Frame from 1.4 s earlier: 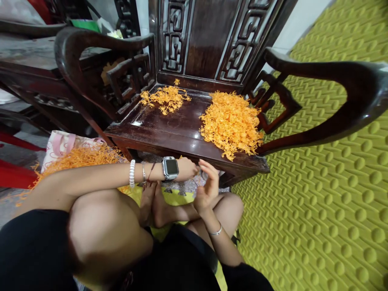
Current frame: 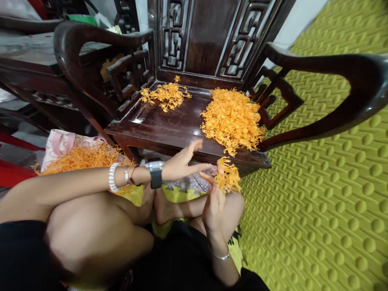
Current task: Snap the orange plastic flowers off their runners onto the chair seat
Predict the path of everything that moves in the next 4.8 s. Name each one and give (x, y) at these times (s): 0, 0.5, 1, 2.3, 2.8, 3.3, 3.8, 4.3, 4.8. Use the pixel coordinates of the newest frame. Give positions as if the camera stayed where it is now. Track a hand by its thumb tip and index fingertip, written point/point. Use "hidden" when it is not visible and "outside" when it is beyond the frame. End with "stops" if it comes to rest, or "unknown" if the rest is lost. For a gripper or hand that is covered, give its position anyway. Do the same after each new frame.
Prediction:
orange plastic flower runner: (226, 175) (252, 189) (255, 182) (208, 192) (236, 227) (216, 181) (245, 231) (227, 169) (222, 208)
left hand: (210, 166)/(210, 150) (231, 185)/(210, 192) (214, 187)/(220, 178) (238, 173)/(221, 185) (249, 225)/(219, 225) (221, 179)/(219, 189) (228, 218)/(207, 221) (229, 173)/(209, 179) (217, 202)/(191, 215)
right hand: (214, 182)/(201, 172) (249, 173)/(244, 162) (267, 164)/(258, 177) (291, 172)/(261, 189) unknown

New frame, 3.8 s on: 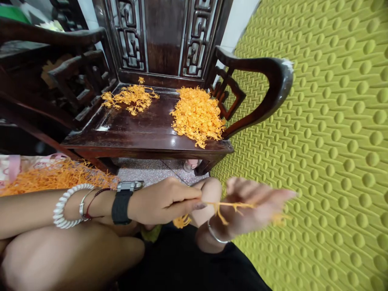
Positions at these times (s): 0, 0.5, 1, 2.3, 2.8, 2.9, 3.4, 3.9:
orange plastic flower runner: (212, 208) (194, 159) (194, 195) hidden hidden hidden hidden hidden
orange plastic flower runner: (127, 99) (127, 99) (127, 99) (127, 99) (127, 99) (127, 99) (127, 99) (136, 97)
left hand: (197, 201)/(181, 210) (196, 163)/(180, 172) (188, 190)/(167, 209) outside (59, 182)/(50, 178) unknown
right hand: (306, 192)/(266, 207) (183, 178)/(172, 182) (184, 213)/(181, 228) unknown

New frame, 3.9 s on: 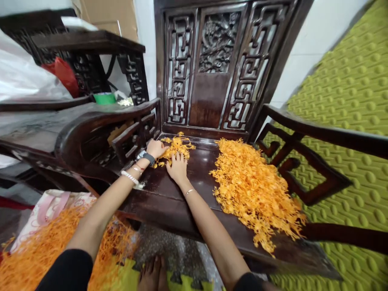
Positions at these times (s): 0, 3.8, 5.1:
orange plastic flower runner: (172, 150) (13, 200) (13, 213)
small orange plastic flower runner: (182, 143) (161, 133) (160, 140)
left hand: (169, 149)/(164, 149) (157, 269)/(164, 259) (155, 275)/(164, 259)
right hand: (168, 160)/(173, 152) (168, 128)/(173, 135) (158, 144)/(158, 141)

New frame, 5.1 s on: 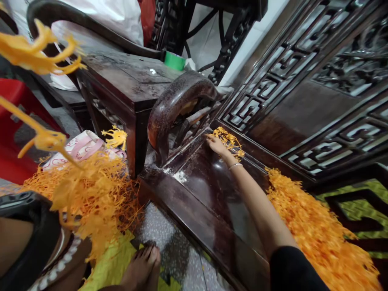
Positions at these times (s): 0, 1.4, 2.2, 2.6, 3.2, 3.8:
orange plastic flower runner: (55, 137) (56, 135) (71, 127) (80, 130) (91, 113) (86, 98)
right hand: (204, 140)/(203, 136) (180, 172)/(167, 171) (173, 181)/(159, 174) (182, 180)/(169, 177) (175, 172)/(164, 170) (176, 176)/(166, 176)

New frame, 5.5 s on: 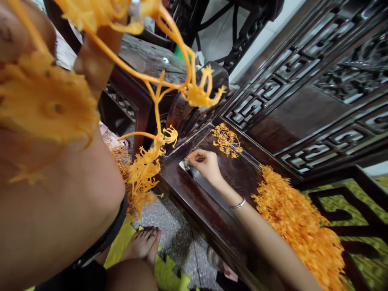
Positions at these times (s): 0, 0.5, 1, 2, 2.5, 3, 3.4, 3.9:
orange plastic flower runner: (149, 85) (153, 89) (151, 94) (137, 86) hidden hidden outside outside
left hand: (147, 238)/(156, 231) (148, 240)/(159, 233) (148, 241)/(160, 234) (163, 247)/(168, 238) unknown
right hand: (189, 158)/(188, 160) (199, 167)/(194, 150) (196, 164)/(193, 150) (198, 159)/(211, 178) unknown

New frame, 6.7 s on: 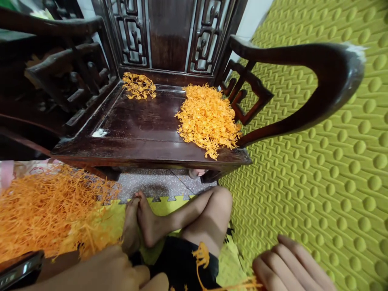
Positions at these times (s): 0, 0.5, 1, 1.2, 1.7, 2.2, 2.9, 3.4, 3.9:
orange plastic flower runner: hidden hidden hidden (180, 197) (200, 195) (185, 181) (178, 225) (194, 230) (213, 213)

